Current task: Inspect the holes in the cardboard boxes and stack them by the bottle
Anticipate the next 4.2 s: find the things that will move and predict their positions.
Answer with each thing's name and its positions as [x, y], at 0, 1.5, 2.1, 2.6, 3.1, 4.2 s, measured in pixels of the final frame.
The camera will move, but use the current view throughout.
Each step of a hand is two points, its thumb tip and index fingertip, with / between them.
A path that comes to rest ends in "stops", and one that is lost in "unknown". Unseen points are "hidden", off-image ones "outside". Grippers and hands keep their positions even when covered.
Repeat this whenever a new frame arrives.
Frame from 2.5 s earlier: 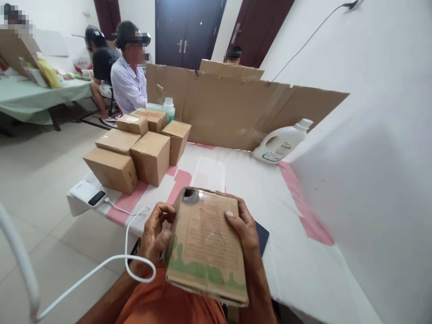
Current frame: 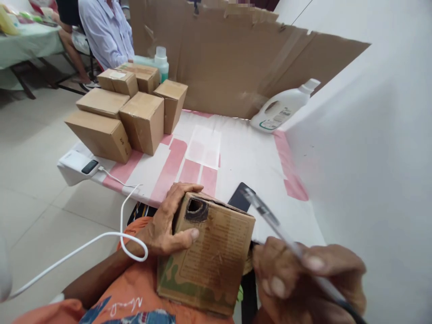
cardboard box with green print: [206, 255] [201, 253] [200, 241] [199, 243] [205, 242] [200, 239]
pen with black grip: [297, 252] [250, 244] [268, 230] [248, 236] [308, 230] [229, 183]
left hand: [199, 234]/[203, 190] [197, 234]/[201, 190] [196, 226]/[198, 184] [201, 227]/[199, 187] [197, 227]/[196, 186] [186, 214]/[185, 183]
right hand: [317, 282]/[307, 264] [257, 271]/[256, 186] [279, 248]/[257, 237] [229, 226]/[211, 214] [265, 202]/[242, 203] [232, 197]/[241, 201]

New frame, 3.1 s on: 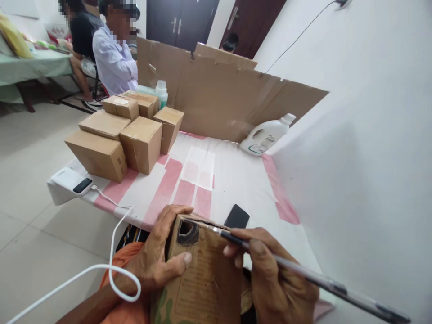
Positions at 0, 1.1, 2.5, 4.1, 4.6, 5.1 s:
cardboard box with green print: [201, 274] [203, 273] [198, 280] [203, 192] [207, 171] [198, 137]
pen with black grip: [297, 268] [222, 205] stops
smartphone: [236, 218] [237, 219] [274, 244] [236, 224] stops
left hand: [192, 257]/[192, 211] [182, 242]/[181, 207] [178, 245]/[180, 206] [167, 195]/[175, 191] [175, 182]/[178, 171] [183, 154]/[177, 150]
right hand: [258, 234]/[236, 233] [227, 219]/[236, 224] [300, 245]/[248, 230] [233, 212]/[214, 200] [226, 182]/[231, 166] [215, 155]/[206, 156]

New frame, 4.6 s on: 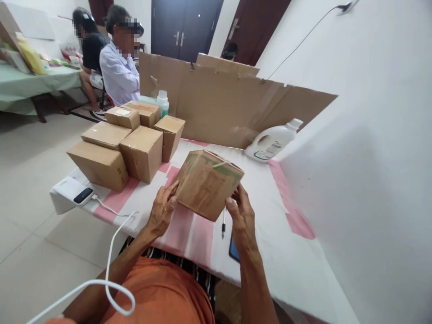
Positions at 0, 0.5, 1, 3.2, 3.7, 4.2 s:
cardboard box with green print: [207, 184] [197, 147] [200, 147] [283, 157] stops
taped plain cardboard box: [142, 152] [142, 152] [142, 152] [142, 152] [161, 158] [195, 181]
left hand: [174, 195]/[179, 182] [184, 164]/[178, 159] [202, 169]/[187, 161] [179, 171]/[161, 153] [168, 183]/[146, 170] [182, 200]/[175, 190]
right hand: [227, 196]/[233, 177] [216, 165]/[208, 165] [223, 152]/[214, 152] [195, 152]/[190, 154] unknown

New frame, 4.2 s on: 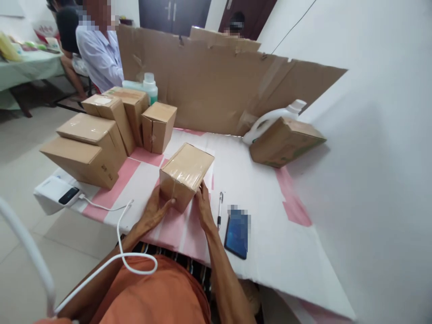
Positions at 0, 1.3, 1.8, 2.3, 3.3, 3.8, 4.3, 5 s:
taped plain cardboard box: [186, 175] [191, 178] [189, 174] [189, 198] [157, 260] [156, 256] [160, 256] [162, 255]
pen with black grip: [220, 209] [220, 209] [220, 209] [220, 209] [220, 209] [220, 209] [220, 206] [217, 235]
right hand: [202, 185]/[199, 176] [203, 198]/[197, 199] [219, 193]/[214, 184] unknown

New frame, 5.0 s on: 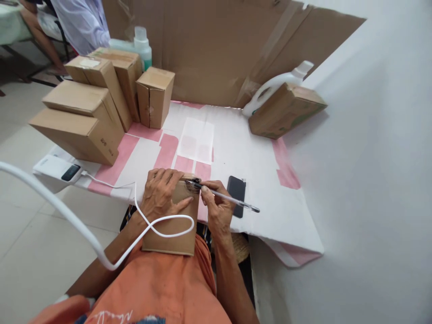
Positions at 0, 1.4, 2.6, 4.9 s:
taped plain cardboard box: [173, 216] [173, 217] [169, 225] [200, 179]
pen with black grip: [223, 195] [216, 162] stops
smartphone: [236, 195] [235, 193] hidden [224, 196]
left hand: [191, 195]/[184, 177] [189, 193]/[184, 175] [181, 193]/[184, 179] unknown
right hand: [203, 186]/[201, 187] [225, 196]/[242, 197] unknown

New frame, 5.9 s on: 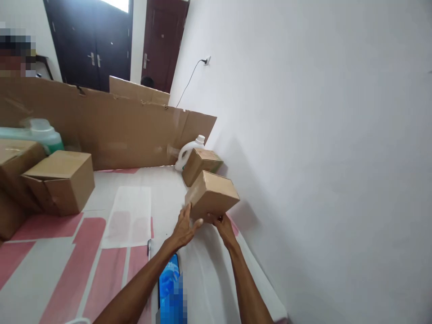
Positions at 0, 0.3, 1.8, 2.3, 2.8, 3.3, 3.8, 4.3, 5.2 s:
taped plain cardboard box: [211, 195] [215, 197] [208, 187] stops
small plain cardboard box: [62, 182] [62, 182] [70, 188] [82, 262] [75, 279] [81, 286] [88, 293] outside outside
left hand: [201, 220]/[190, 204] [205, 221]/[198, 208] [48, 211]/[44, 204] outside/[38, 277] outside/[39, 302] outside/[45, 320] [36, 317]/[53, 257] unknown
right hand: [208, 212]/[211, 209] [204, 215]/[219, 212] [94, 189]/[92, 191] [115, 271]/[123, 250] [95, 319]/[118, 270] [128, 290]/[129, 289] [128, 299]/[125, 290] outside outside

